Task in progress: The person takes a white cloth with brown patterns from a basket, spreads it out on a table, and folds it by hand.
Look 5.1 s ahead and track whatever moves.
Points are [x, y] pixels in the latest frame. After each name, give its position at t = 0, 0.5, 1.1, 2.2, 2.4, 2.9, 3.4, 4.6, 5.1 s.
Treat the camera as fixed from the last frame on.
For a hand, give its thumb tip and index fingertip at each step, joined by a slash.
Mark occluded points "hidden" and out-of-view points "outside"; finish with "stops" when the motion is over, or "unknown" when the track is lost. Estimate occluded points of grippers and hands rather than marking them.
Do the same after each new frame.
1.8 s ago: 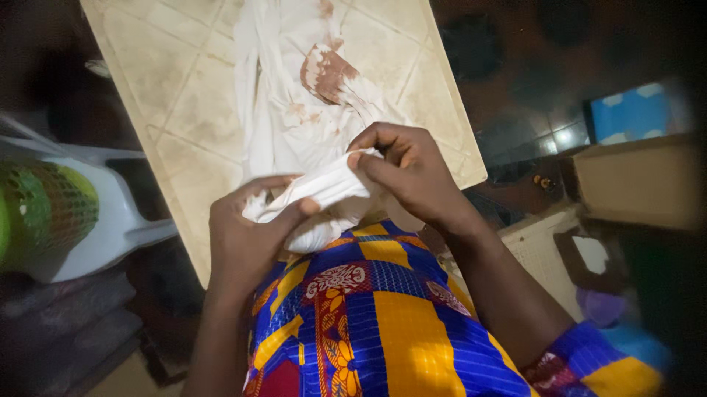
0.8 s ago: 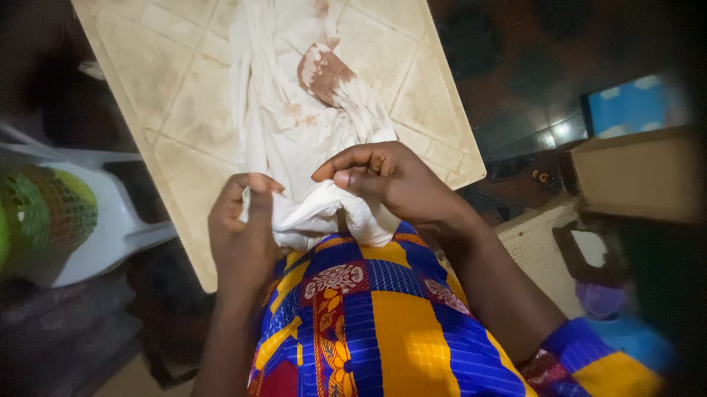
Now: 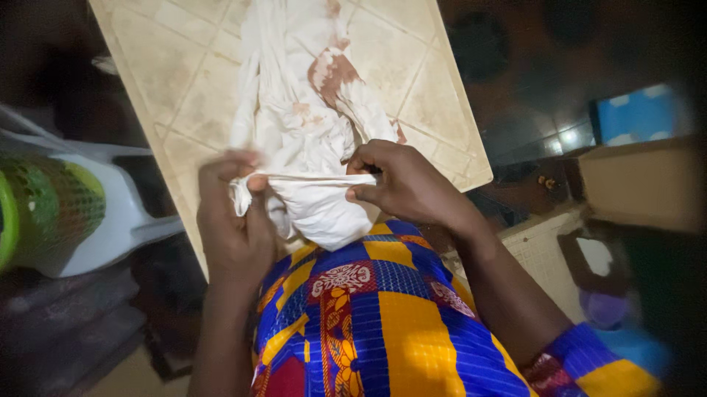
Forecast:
white shirt with brown patterns: [304, 121] [294, 123] [292, 130] [281, 131] [286, 134] [266, 139] [271, 134] stops
left hand: [258, 177]/[248, 172] [284, 202]/[284, 175] [243, 175]/[233, 162] [121, 177]/[111, 175] [238, 183]/[229, 165] [267, 190]/[256, 177] [258, 186]/[253, 180] [278, 199]/[274, 186] [269, 180]/[267, 175]
right hand: [346, 199]/[351, 175] [320, 206]/[315, 198] [328, 199]/[352, 187] [422, 172]/[429, 145] [377, 186]/[381, 173] [289, 197]/[289, 186] [290, 193]/[273, 156] [301, 201]/[291, 180] [295, 199]/[297, 186]

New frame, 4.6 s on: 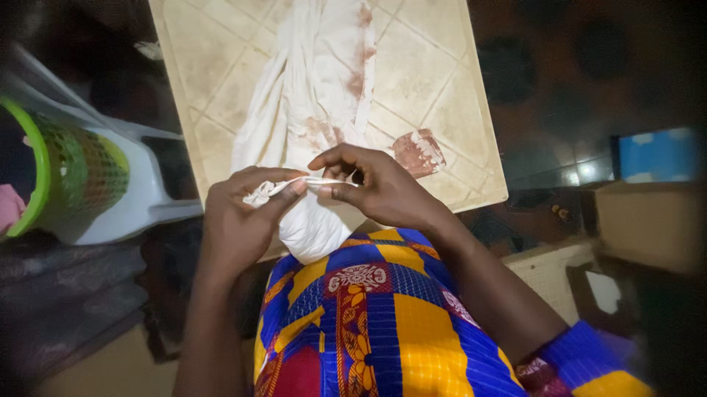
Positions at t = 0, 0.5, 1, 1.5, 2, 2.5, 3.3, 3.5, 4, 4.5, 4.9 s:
left hand: [302, 190]/[300, 177] [298, 170]/[295, 165] [288, 165]/[285, 159] [271, 162]/[269, 151] [319, 184]/[312, 174] [282, 166]/[276, 155] [267, 155]/[265, 153] [276, 161]/[275, 159] [332, 205]/[316, 181] [304, 178]/[298, 171] [304, 170]/[296, 153]
right hand: [324, 195]/[317, 173] [319, 192]/[321, 180] [324, 192]/[318, 179] [331, 193]/[330, 187] [332, 190]/[333, 180] [344, 190]/[356, 180] [344, 209]/[331, 213] [328, 223]/[322, 216] [339, 194]/[347, 187] [342, 190]/[342, 182] [345, 179]/[345, 176]

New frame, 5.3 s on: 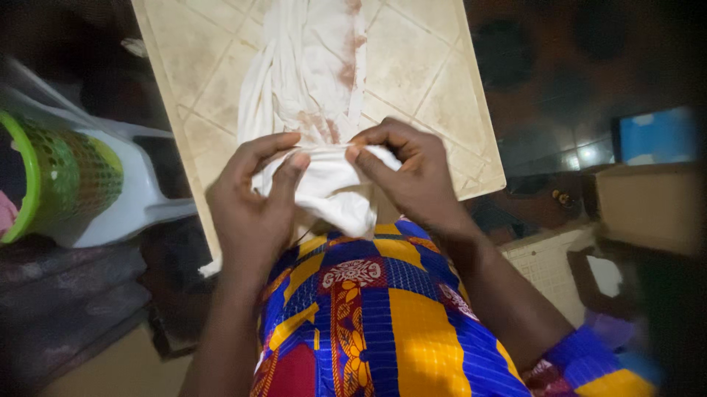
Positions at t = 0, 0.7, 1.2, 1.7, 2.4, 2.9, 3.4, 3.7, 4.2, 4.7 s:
white shirt with brown patterns: [303, 117] [313, 86] [307, 111] [306, 114] [308, 113] [314, 107] [313, 108] [312, 108] [315, 113] [318, 114]
left hand: [299, 156]/[288, 137] [357, 126]/[349, 120] [288, 127]/[282, 125] [241, 100]/[248, 106] [329, 155]/[325, 154] [317, 123]/[313, 131] [348, 153]/[331, 138] [341, 154]/[325, 154] [315, 129]/[301, 135] [311, 124]/[295, 128]
right hand: [354, 157]/[352, 151] [369, 134]/[369, 128] [352, 157]/[357, 151] [341, 188]/[352, 175] [352, 162]/[346, 172] [351, 177]/[352, 166] [353, 164]/[347, 166] [353, 170]/[345, 163] [358, 185]/[354, 170] [363, 180]/[371, 169]

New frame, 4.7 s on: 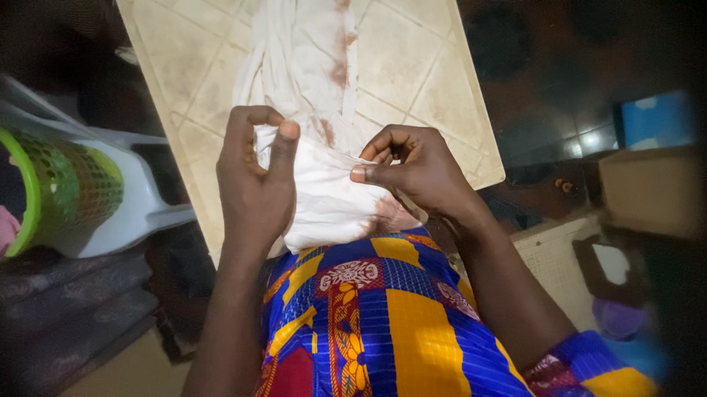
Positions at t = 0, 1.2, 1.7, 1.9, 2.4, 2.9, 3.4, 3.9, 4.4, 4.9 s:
left hand: [295, 123]/[280, 127] [332, 154]/[327, 147] [329, 144]/[329, 141] [327, 137]/[324, 139] [317, 134]/[329, 141] [345, 151]/[338, 159] [338, 147]/[336, 146] [342, 162]/[336, 155] [338, 149]/[335, 158] [352, 160]/[347, 154]
right hand: [353, 176]/[360, 165] [359, 173]/[362, 164] [379, 155]/[372, 157] [374, 156]/[367, 158] [359, 156]/[352, 157] [360, 156]/[354, 153] [377, 150]/[357, 140] [383, 156]/[380, 157] [377, 152]/[375, 155] [367, 163]/[367, 164]

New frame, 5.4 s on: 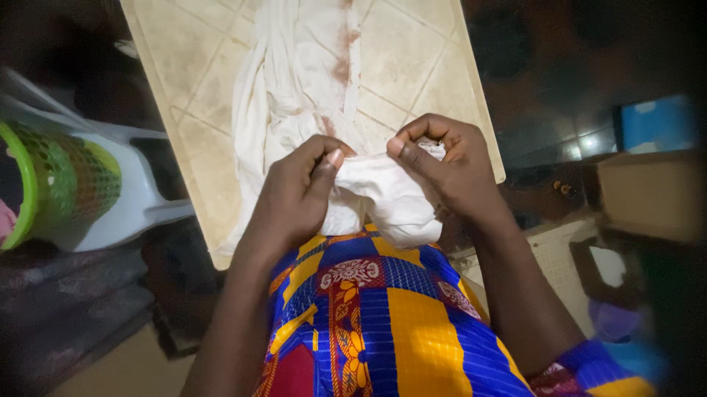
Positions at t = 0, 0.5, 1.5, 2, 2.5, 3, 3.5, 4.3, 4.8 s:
white shirt with brown patterns: [304, 112] [303, 114] [305, 119] [306, 121] [303, 112] [316, 60] [261, 74] [269, 92] [289, 83]
left hand: [338, 160]/[345, 157] [358, 167]/[353, 168] [349, 179]/[349, 182] [322, 215]/[302, 202] [249, 128]/[251, 126] outside [355, 217]/[305, 137] [308, 172]/[297, 148] [293, 159]/[274, 137]
right hand: [395, 148]/[395, 147] [386, 172]/[385, 157] [387, 170]/[389, 170] [441, 148]/[439, 144] [458, 169]/[467, 156] [461, 99]/[436, 118] [348, 131]/[330, 125] [333, 193]/[338, 146] [345, 167]/[347, 153]

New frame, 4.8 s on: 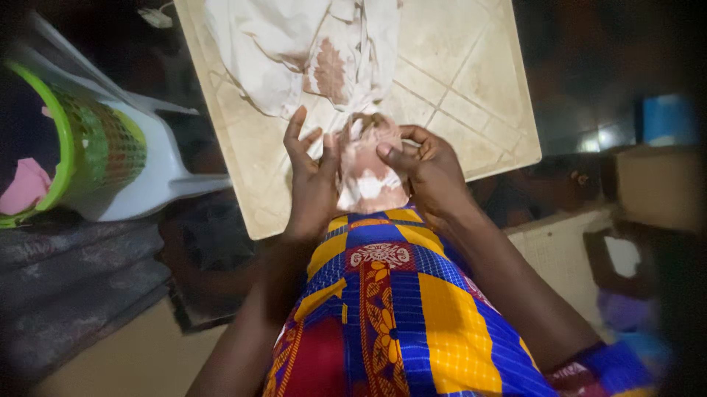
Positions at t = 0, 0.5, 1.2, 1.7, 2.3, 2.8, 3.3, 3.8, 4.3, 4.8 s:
white shirt with brown patterns: [329, 57] [323, 58] [308, 63] [304, 70] [329, 70] [333, 62] [302, 63] [302, 59] [308, 56] [311, 63]
left hand: [328, 137]/[307, 115] [315, 151]/[325, 136] [339, 154]/[337, 119] [340, 155]/[330, 118] [336, 172]/[319, 131] [324, 153]/[320, 122] [258, 132]/[297, 109] [337, 157]/[345, 121] [351, 186]/[341, 158] [354, 151]/[351, 142]
right hand: [382, 148]/[383, 134] [420, 141]/[414, 132] [411, 128]/[389, 124] [411, 149]/[396, 91] [459, 104]/[418, 105] [434, 119]/[420, 114] [420, 134]/[398, 125] [390, 139]/[388, 108] [399, 111]/[399, 112] [381, 138]/[393, 125]

